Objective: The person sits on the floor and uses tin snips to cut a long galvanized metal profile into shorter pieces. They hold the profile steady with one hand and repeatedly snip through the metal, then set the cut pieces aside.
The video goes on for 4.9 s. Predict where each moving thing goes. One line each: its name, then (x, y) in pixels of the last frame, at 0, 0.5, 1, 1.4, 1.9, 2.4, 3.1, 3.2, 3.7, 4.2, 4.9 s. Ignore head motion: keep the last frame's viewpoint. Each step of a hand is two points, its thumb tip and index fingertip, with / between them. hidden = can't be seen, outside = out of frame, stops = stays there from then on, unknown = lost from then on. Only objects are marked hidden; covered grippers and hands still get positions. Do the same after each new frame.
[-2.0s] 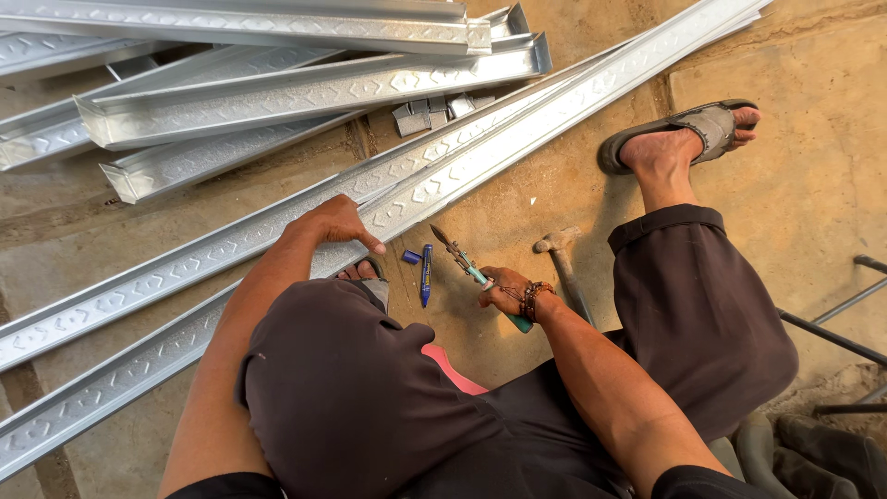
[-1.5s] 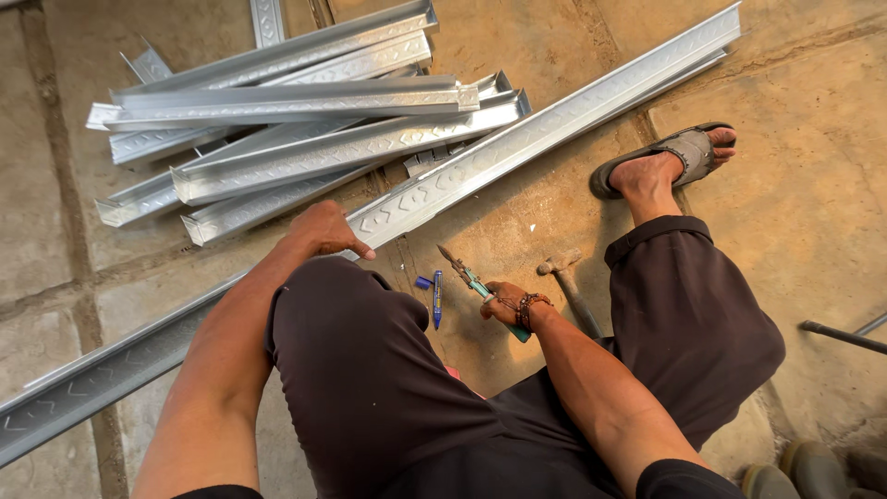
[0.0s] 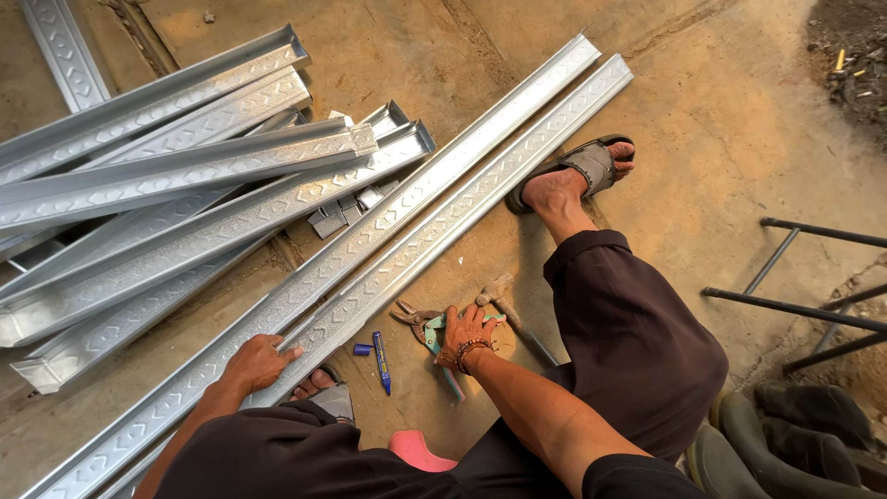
long galvanized metal profile: (308, 287) (308, 287) (308, 287) (293, 289) (291, 289) (296, 293) (283, 281) stops
left hand: (302, 347)/(282, 343) (292, 346)/(277, 359) (281, 350)/(261, 358) (251, 353)/(248, 344) (255, 343)/(257, 344) (263, 338)/(265, 337) (259, 369)/(227, 356) (249, 385)/(217, 376) (214, 352)/(160, 311) (417, 367)/(387, 312) (445, 337)/(416, 279)
right hand: (437, 361)/(455, 314) (434, 358)/(451, 309) (431, 353)/(447, 307) (430, 360)/(450, 311) (430, 359)/(449, 310) (431, 367)/(451, 316) (516, 250)/(519, 222) (549, 256)/(543, 217) (558, 256)/(561, 224) (557, 248)/(553, 222) (575, 218)/(591, 212)

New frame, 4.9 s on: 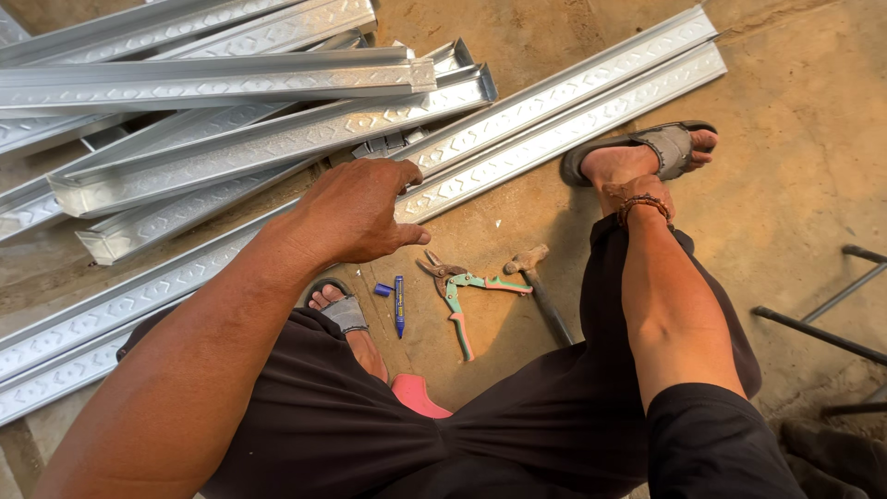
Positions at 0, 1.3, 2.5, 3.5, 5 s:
tin snips with teal handles: (459, 286) (459, 286) (459, 286) (441, 285) (440, 296)
left hand: (423, 244)/(412, 187) (423, 231)/(407, 169) (440, 209)/(414, 150) (404, 242)/(386, 177) (418, 216)/(397, 196)
right hand: (620, 193)/(642, 192) (596, 229)/(616, 194) (554, 218)/(566, 190) (430, 304)/(462, 262) (416, 176)/(413, 165)

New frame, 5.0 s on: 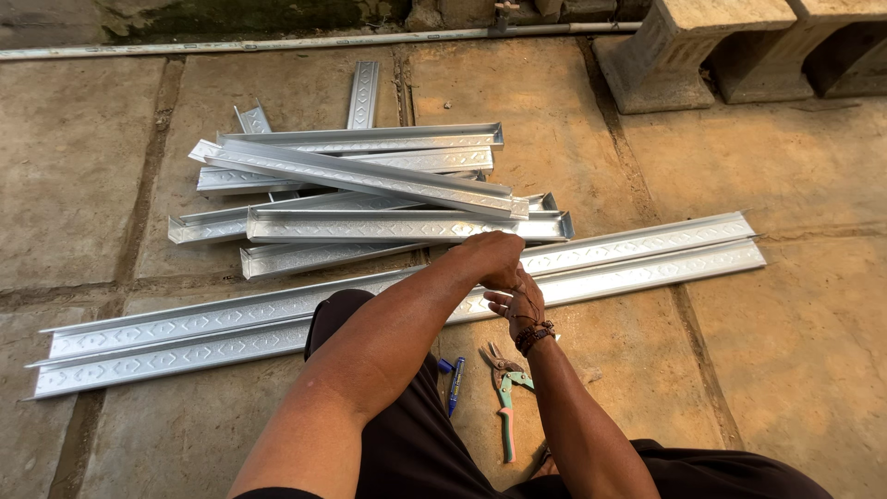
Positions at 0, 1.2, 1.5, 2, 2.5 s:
left hand: (519, 293)/(503, 277) (512, 280)/(504, 260) (518, 290)/(508, 265) (531, 277)/(527, 249) (532, 281)/(523, 252)
right hand: (513, 272)/(508, 266) (508, 261)/(493, 263) (519, 258)/(499, 264) (535, 248)/(513, 256) (541, 253)/(522, 261)

